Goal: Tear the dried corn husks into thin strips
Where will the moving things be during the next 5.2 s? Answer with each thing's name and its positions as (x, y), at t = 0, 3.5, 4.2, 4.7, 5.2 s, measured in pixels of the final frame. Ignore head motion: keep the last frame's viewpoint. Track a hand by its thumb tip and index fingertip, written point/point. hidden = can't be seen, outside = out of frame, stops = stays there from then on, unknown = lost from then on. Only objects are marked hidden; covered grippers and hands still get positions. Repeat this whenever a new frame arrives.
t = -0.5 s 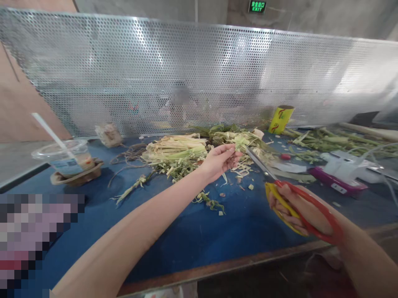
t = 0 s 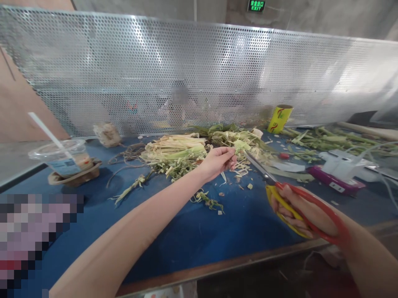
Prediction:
red and yellow scissors: (289, 200) hidden (214, 185) (210, 180) (210, 180)
woven corn husk flower: (238, 151) (161, 169) stops
left hand: (237, 151)/(234, 157) (144, 172)/(146, 177) (100, 151)/(81, 136) (118, 166)/(113, 136) (131, 171)/(135, 145)

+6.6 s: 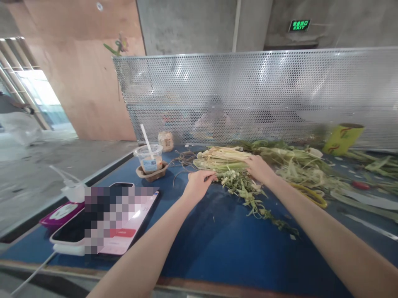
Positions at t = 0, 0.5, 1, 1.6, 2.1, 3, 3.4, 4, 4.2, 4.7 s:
woven corn husk flower: (229, 176) (230, 176) (244, 175) (257, 182) (258, 182) (258, 187) (261, 200) (263, 206) (264, 206) (247, 180)
wide pale green corn husk: hidden hidden hidden (232, 161) (235, 158) (240, 152) (241, 154) (235, 157) stops
left hand: (214, 176)/(220, 178) (216, 177)/(221, 179) (227, 181)/(235, 178) (231, 186)/(246, 184) (231, 186)/(246, 184) (229, 186)/(244, 182) (229, 185)/(244, 185) (229, 189)/(246, 188) (229, 188)/(245, 188) (239, 188)/(245, 188)
right hand: (248, 169)/(242, 164) (248, 169)/(245, 166) (251, 166)/(243, 163) (251, 168)/(247, 165) (251, 160)/(248, 159) (248, 160)/(244, 154) (247, 162)/(243, 155) (247, 165)/(243, 159) stops

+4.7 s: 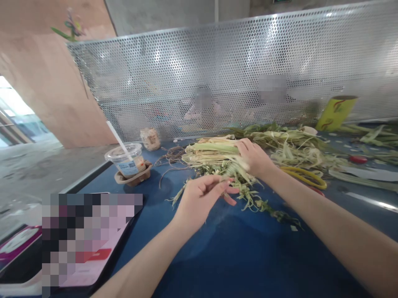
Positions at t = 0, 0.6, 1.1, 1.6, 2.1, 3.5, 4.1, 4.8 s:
woven corn husk flower: (236, 174) (222, 172) (225, 177) hidden hidden hidden hidden hidden
wide pale green corn husk: (215, 147) (232, 130) (246, 129) (219, 159) (226, 158) (187, 140) (217, 146) (235, 154)
narrow pale green corn husk: hidden hidden hidden hidden (232, 143) (226, 127) hidden hidden
left hand: (227, 184)/(235, 184) (220, 181)/(229, 183) (218, 172)/(221, 174) (221, 176)/(221, 184) (215, 169)/(216, 181) (192, 159)/(190, 161) (206, 164)/(198, 163) (219, 175)/(215, 173)
right hand: (239, 154)/(235, 148) (242, 151)/(235, 147) (239, 150)/(228, 151) (231, 161)/(220, 163) (234, 163)/(229, 155) (250, 147)/(246, 132) (223, 174)/(218, 167) (244, 148)/(237, 155)

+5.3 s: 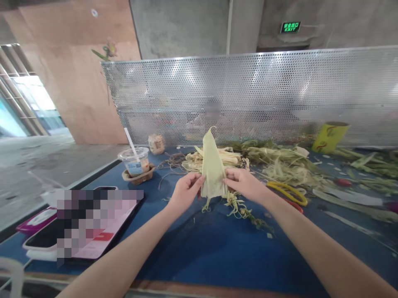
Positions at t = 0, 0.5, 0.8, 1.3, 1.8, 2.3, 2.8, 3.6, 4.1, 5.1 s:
wide pale green corn husk: (213, 166) (211, 175) (212, 196) (214, 199) (216, 216) (216, 214) (218, 204) (233, 170) (273, 153) (231, 219)
thin corn husk strip: hidden hidden hidden hidden hidden hidden hidden (185, 163) (176, 177) hidden
left hand: (205, 177)/(204, 185) (205, 184)/(211, 181) (208, 181)/(207, 189) (208, 180)/(207, 183) (211, 183)/(209, 190) (209, 181)/(207, 189) (205, 178)/(203, 183) (188, 171)/(184, 171) (175, 158)/(172, 156) (216, 187)/(214, 192)
right hand: (223, 181)/(215, 179) (223, 173)/(217, 167) (221, 178)/(211, 172) (218, 175)/(213, 177) (213, 182)/(214, 191) (216, 180)/(217, 189) (217, 175)/(218, 183) (246, 153)/(246, 159) (285, 147)/(292, 149) (217, 184)/(216, 192)

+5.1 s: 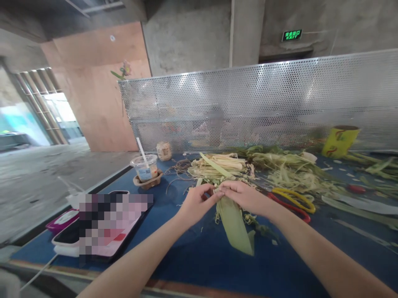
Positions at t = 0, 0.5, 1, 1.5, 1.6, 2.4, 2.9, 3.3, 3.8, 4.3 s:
wide pale green corn husk: (234, 223) (234, 219) (233, 211) (240, 184) (249, 176) (248, 191) (234, 217) (228, 220) (226, 212) (239, 192)
left hand: (220, 192)/(218, 197) (217, 193)/(219, 200) (216, 192)/(215, 192) (210, 194)/(212, 193) (191, 184)/(188, 183) (204, 179)/(202, 181) (219, 190)/(218, 197) (218, 194)/(216, 200) (217, 195)/(220, 198) (217, 203)/(223, 201)
right hand: (221, 189)/(220, 197) (222, 191)/(224, 199) (222, 181)/(222, 190) (243, 164)/(241, 170) (254, 159)/(254, 165) (240, 176)/(236, 175) (219, 190)/(219, 188) (222, 192)/(224, 196) (224, 188)/(226, 191) (242, 164)/(245, 168)

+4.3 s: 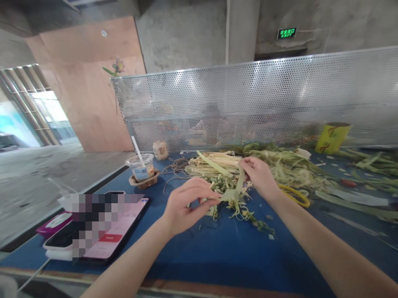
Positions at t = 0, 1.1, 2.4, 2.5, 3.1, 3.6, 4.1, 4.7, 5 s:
wide pale green corn husk: (236, 189) (217, 209) (222, 206) (222, 206) (219, 202) (220, 200) (222, 194) (221, 218) (215, 211)
thin corn husk strip: (188, 203) (188, 203) (188, 203) (188, 203) hidden hidden (189, 200) (201, 204) hidden
left hand: (214, 201)/(220, 198) (212, 188)/(211, 175) (194, 187)/(192, 178) (194, 186)/(194, 178) (207, 178)/(207, 172) (212, 182)/(211, 176) (197, 182)/(197, 174) (206, 174)/(205, 174) (211, 185)/(213, 183)
right hand: (239, 161)/(242, 165) (215, 190)/(219, 189) (221, 187)/(218, 181) (220, 187)/(220, 183) (218, 188)/(219, 183) (217, 184)/(221, 183) (226, 175)/(228, 171) (227, 180)/(230, 176) (217, 185)/(224, 182)

